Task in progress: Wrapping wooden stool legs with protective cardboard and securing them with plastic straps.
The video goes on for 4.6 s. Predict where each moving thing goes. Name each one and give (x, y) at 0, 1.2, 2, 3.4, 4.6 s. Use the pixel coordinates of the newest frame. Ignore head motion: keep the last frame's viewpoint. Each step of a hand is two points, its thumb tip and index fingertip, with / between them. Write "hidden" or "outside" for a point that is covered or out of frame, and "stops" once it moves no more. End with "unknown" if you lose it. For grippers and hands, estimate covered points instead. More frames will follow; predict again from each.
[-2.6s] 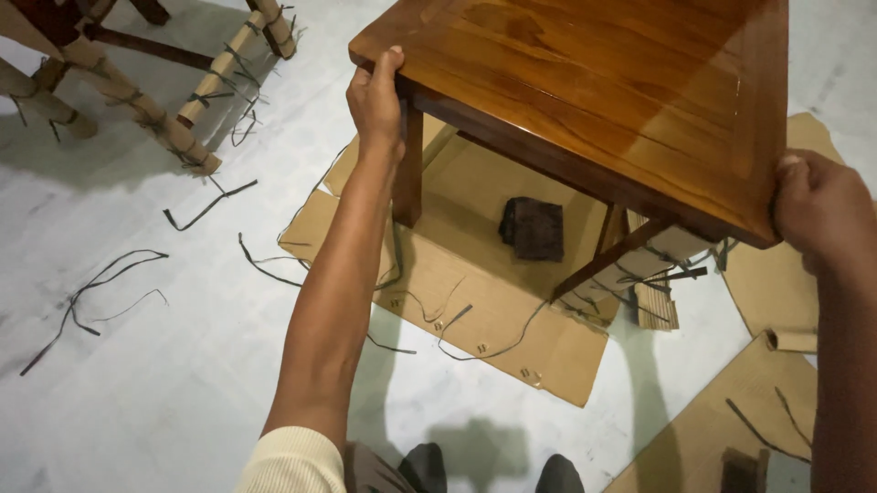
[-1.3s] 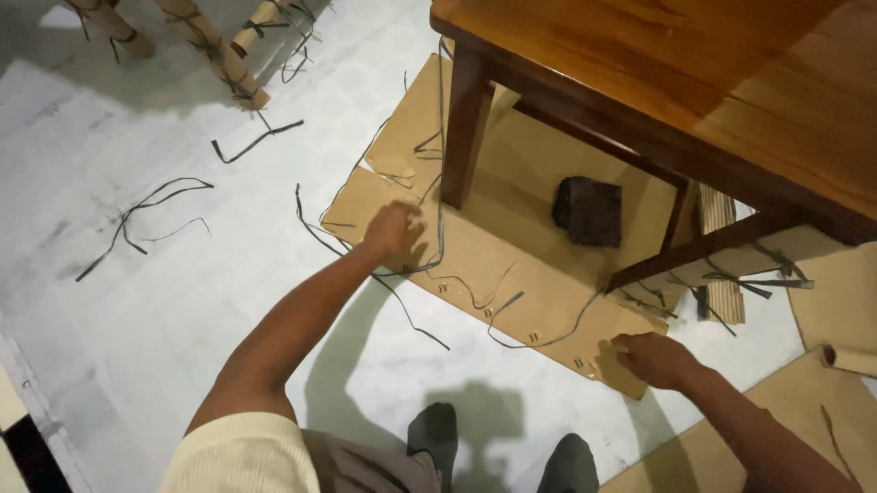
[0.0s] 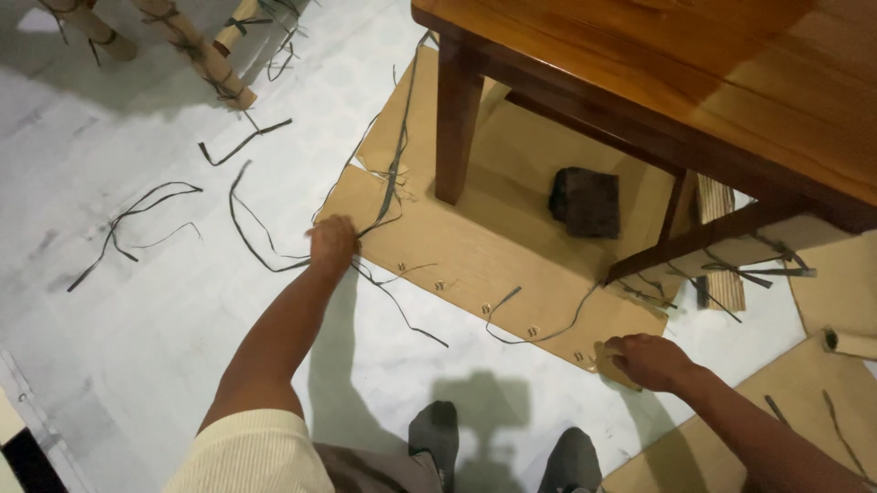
glossy wooden stool: (644, 110) (644, 110) (644, 110) (665, 118) (665, 102)
flat cardboard sheet with staples: (500, 240) (500, 240) (500, 240) (500, 240) (523, 223)
short dark plastic strap: (532, 341) (540, 345) (579, 306) (404, 197) (413, 197)
long dark plastic strap: (380, 219) (399, 218) stops
left hand: (346, 228)/(334, 225) (479, 351)/(496, 341) (562, 304)/(578, 288) (466, 137)/(441, 110) (442, 47)/(465, 54)
right hand: (618, 360)/(611, 347) (612, 364)/(609, 352) (546, 339)/(545, 306) (732, 285)/(722, 286) (815, 225)/(817, 195)

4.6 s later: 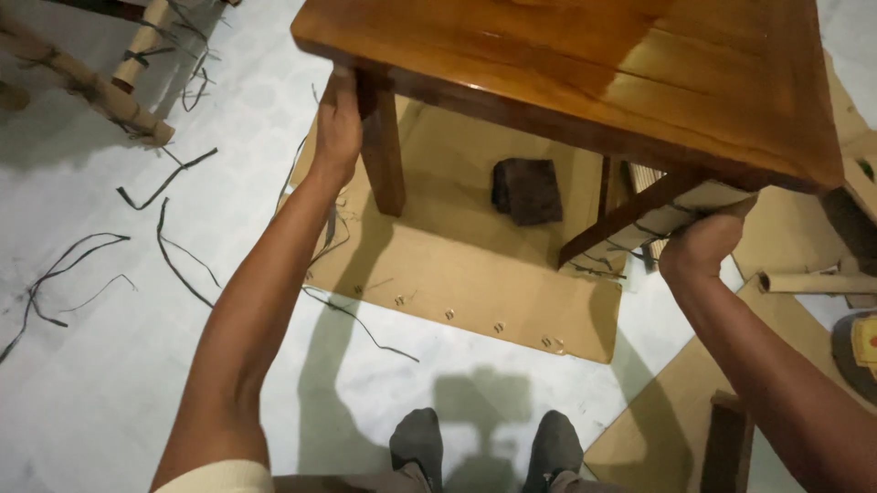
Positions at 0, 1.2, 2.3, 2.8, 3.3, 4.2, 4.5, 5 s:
glossy wooden stool: (575, 96) (509, 20) (565, 91) (565, 103) stops
flat cardboard sheet with staples: (459, 233) (453, 166) (476, 220) stops
dark folded cloth: (528, 190) (502, 126) (525, 165) stops
short dark plastic strap: (330, 230) (330, 213) (385, 293) hidden hidden (460, 262) (437, 237) (374, 220)
corrugated cardboard strip: (644, 181) (644, 181) (644, 181) (684, 202) (683, 261) (488, 351) (477, 334) (414, 241)
left hand: (339, 72)/(371, 73) (293, 45)/(317, 49) (419, 151)/(386, 128) (489, 306)/(470, 283) (488, 308)/(485, 295) (490, 301)/(479, 240) (487, 297)/(485, 273) (420, 224)/(404, 208)
right hand: (731, 196)/(730, 168) (711, 79)/(698, 61) (640, 208)/(643, 211) (657, 254)/(663, 245) (614, 270)/(610, 269) (500, 250)/(493, 249) (524, 213)/(517, 204) (590, 189)/(596, 166)

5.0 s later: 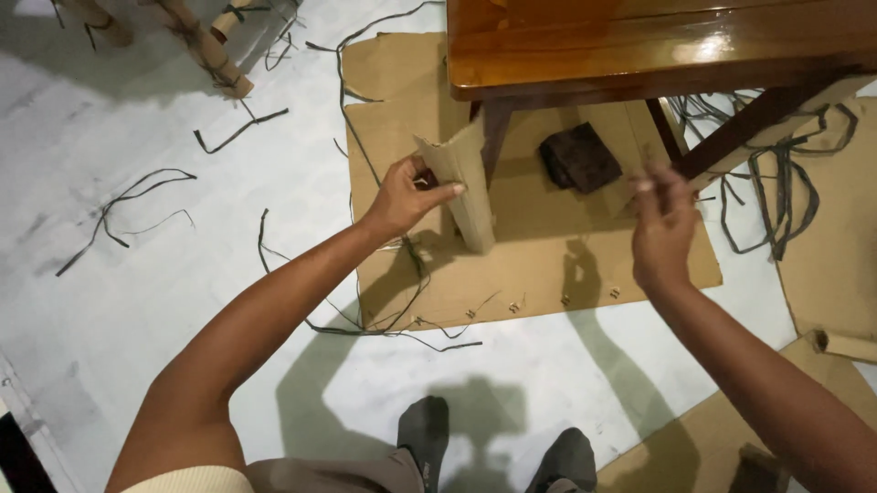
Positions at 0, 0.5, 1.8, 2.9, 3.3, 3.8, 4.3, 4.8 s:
short dark plastic strap: (425, 178) (441, 138) hidden (445, 130) (413, 87) (449, 142) (464, 139) (490, 151)
corrugated cardboard strip: (463, 185) (475, 170) (474, 176) (468, 174) (466, 170) (463, 176) stops
left hand: (467, 190)/(454, 173) (473, 159)/(459, 129) (515, 152)/(492, 110) (451, 151)/(467, 103) (437, 96)/(435, 93) (459, 140)/(444, 142) (459, 137)/(449, 144) (471, 163)/(468, 164)
right hand: (643, 184)/(653, 163) (567, 212)/(568, 194) (550, 145)/(543, 129) (460, 141)/(495, 147) (471, 159)/(497, 151) (477, 164)/(502, 161) (518, 152)/(519, 153) (515, 158)/(511, 149)

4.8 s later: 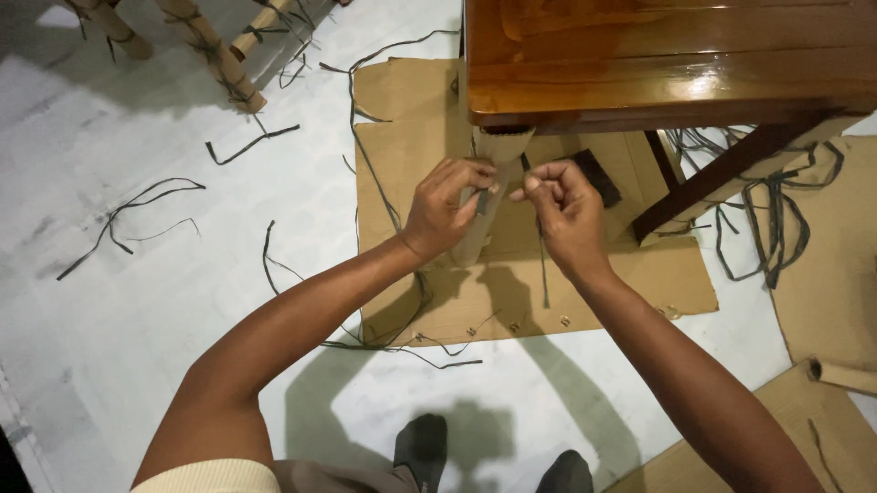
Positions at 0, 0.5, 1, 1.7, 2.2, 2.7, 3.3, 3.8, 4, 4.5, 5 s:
short dark plastic strap: (510, 175) (508, 179) (496, 174) (493, 174) (492, 183) (492, 179) (493, 163) (493, 160) (494, 162) (490, 164) (479, 163)
left hand: (491, 186)/(488, 187) (496, 179)/(499, 174) (494, 180)/(497, 173) (482, 174)/(487, 174) (484, 188)/(489, 179) (482, 183)/(477, 183) (445, 145)/(452, 159) (440, 129)/(453, 138) (453, 117)/(460, 127) (456, 147)/(458, 158) (466, 172)/(475, 162)
right hand: (534, 183)/(530, 175) (526, 203)/(520, 197) (511, 193)/(502, 187) (512, 181)/(510, 192) (503, 189)/(508, 193) (504, 188)/(504, 189) (526, 175)/(522, 178) (531, 184)/(515, 173) (530, 188)/(514, 176) (513, 192)/(503, 170) (485, 177)/(484, 172)

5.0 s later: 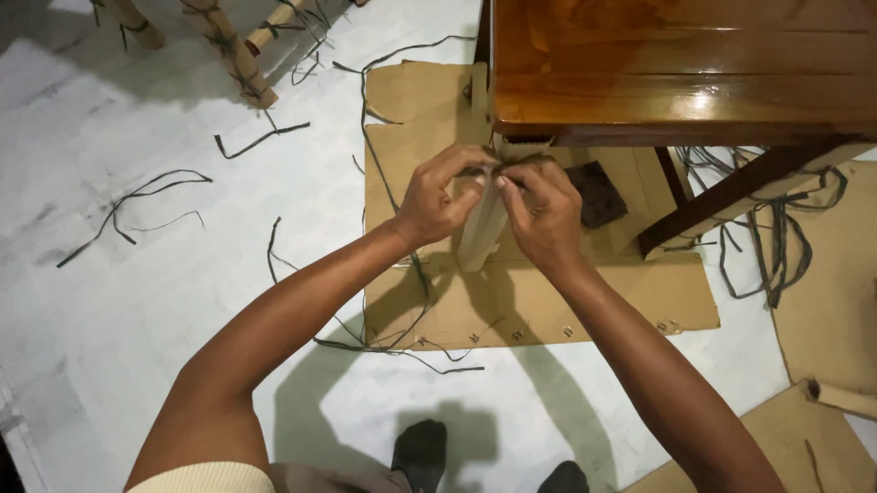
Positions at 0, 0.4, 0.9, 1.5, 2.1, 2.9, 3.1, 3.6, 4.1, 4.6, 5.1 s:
left hand: (483, 172)/(493, 163) (492, 173)/(495, 173) (491, 170)/(497, 172) (493, 168)/(497, 170) (489, 171)/(489, 164) (482, 136)/(483, 141) (485, 134)/(491, 140) (474, 161)/(479, 151) (495, 269)/(489, 267) (507, 314)/(500, 310) (499, 324)/(496, 321)
right hand: (501, 179)/(501, 173) (513, 178)/(509, 179) (519, 174)/(524, 175) (512, 187)/(512, 180) (501, 185)/(497, 179) (518, 205)/(518, 205) (511, 216)/(512, 215) (509, 246)/(507, 249) (551, 308)/(550, 307) (579, 340)/(581, 337) (560, 350)/(561, 349)

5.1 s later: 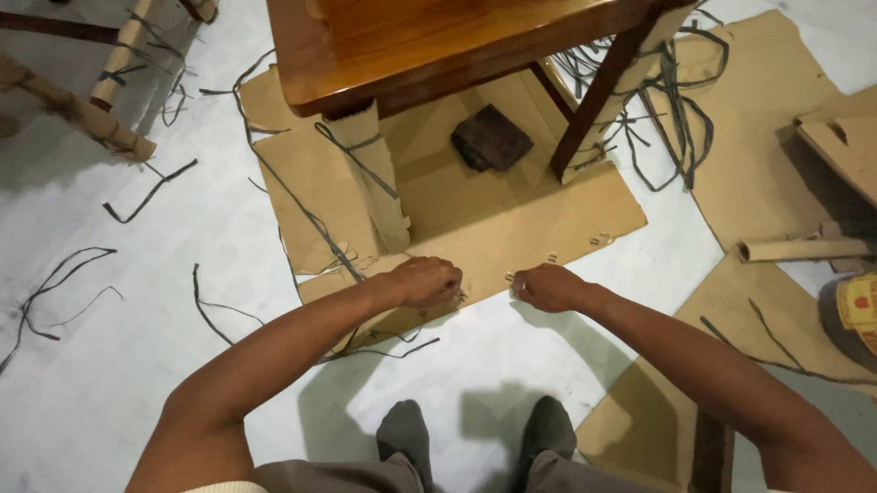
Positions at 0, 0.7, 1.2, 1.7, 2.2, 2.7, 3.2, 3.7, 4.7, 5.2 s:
left hand: (452, 292)/(450, 290) (449, 299)/(448, 295) (457, 300)/(459, 295) (520, 246)/(519, 248) (615, 195)/(607, 165) (621, 198)/(594, 171) (622, 207)/(593, 182) (624, 176)/(607, 165) (589, 128)/(577, 103) (588, 145)/(575, 130)
right hand: (519, 294)/(521, 293) (559, 283)/(560, 280) (606, 281)/(609, 272) (628, 258)/(654, 246) (645, 245)/(668, 228) (642, 266)/(671, 245) (641, 283)/(657, 253) (674, 175)/(692, 159) (683, 154)/(693, 151) (559, 69)/(570, 51)

